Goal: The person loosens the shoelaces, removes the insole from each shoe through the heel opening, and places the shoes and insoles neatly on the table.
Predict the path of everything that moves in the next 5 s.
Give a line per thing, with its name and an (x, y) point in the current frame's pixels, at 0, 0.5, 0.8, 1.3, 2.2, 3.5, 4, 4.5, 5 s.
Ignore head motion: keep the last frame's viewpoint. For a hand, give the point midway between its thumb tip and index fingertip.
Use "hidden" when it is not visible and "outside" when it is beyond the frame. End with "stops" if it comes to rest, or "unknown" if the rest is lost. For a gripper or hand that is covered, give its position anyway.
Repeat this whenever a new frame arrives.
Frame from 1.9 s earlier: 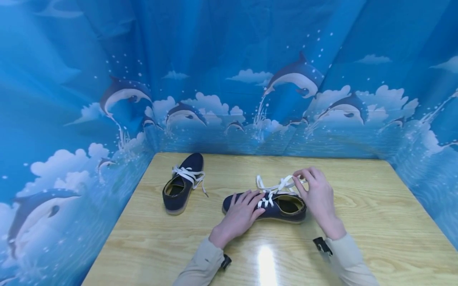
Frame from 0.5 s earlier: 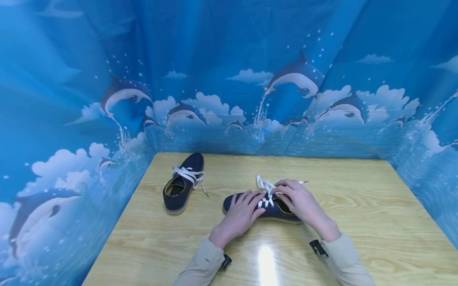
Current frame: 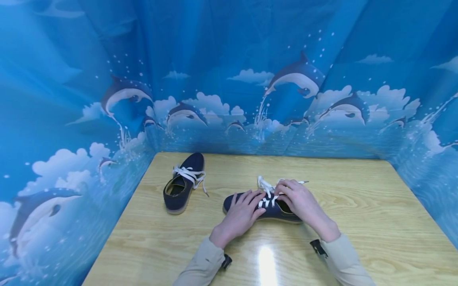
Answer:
right hand: (276, 197) (276, 194) (276, 193) (272, 220) (277, 200) (279, 201) (274, 197) (279, 196) (273, 221)

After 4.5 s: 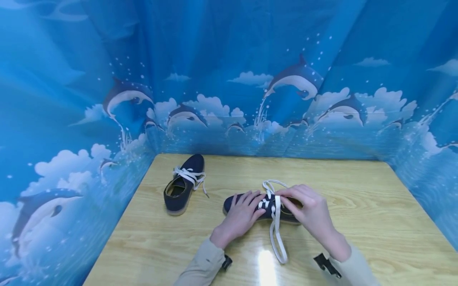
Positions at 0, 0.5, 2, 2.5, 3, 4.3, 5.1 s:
right hand: (278, 196) (273, 222) (282, 204) (282, 197) (280, 201) (277, 205) (283, 199)

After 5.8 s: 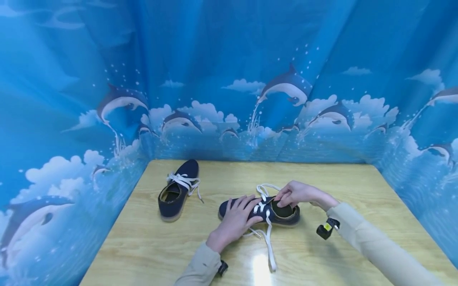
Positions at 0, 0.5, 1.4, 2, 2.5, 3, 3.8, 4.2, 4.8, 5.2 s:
black insole: (284, 210) (287, 206) (291, 206) (288, 207) (287, 206) (290, 206) (296, 208) (301, 206) stops
right hand: (277, 204) (286, 198) (292, 199) (278, 214) (279, 214) (286, 211) (279, 213) (288, 213) stops

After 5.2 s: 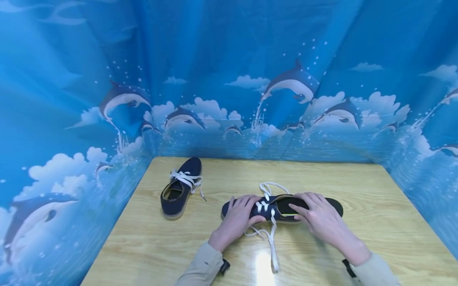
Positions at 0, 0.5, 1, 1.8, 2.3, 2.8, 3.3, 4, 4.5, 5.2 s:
black insole: (307, 207) (317, 208) (319, 212) (331, 202) (339, 197) (342, 205) (338, 211) (337, 202) (338, 197) (339, 198)
right hand: (290, 210) (298, 211) (293, 213) (314, 199) (324, 189) (330, 200) (328, 205) (328, 204) (327, 199) (302, 185)

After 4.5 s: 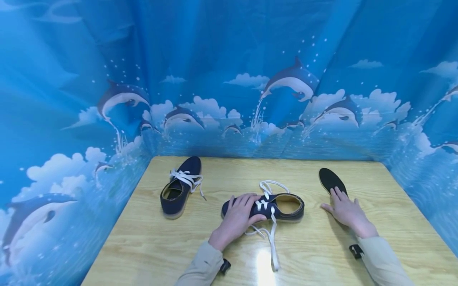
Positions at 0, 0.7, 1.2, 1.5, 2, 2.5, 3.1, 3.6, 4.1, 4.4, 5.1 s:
navy canvas shoe with white laces: (265, 208) (265, 209) (263, 209) (262, 209) (260, 211) (255, 210) (250, 207) stops
left hand: (263, 206) (263, 205) (281, 252) (275, 262) (259, 236) (246, 221) (234, 207) (232, 207) (233, 210) (231, 206) (241, 208)
right hand: (327, 197) (302, 184) (285, 190) (284, 193) (284, 199) (270, 210) (267, 204) (264, 196) (266, 199) (263, 209) (257, 211)

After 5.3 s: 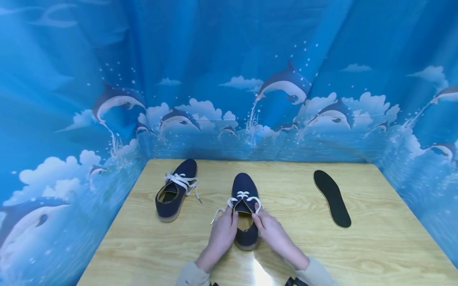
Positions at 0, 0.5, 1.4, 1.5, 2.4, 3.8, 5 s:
navy canvas shoe with white laces: (245, 210) (243, 208) (232, 200) (231, 199) (221, 192) (213, 187) (211, 184)
left hand: (236, 211) (234, 210) (222, 201) (219, 200) (206, 190) (198, 184) (183, 183)
right hand: (253, 211) (251, 209) (239, 201) (238, 200) (225, 196) (218, 186) (206, 186)

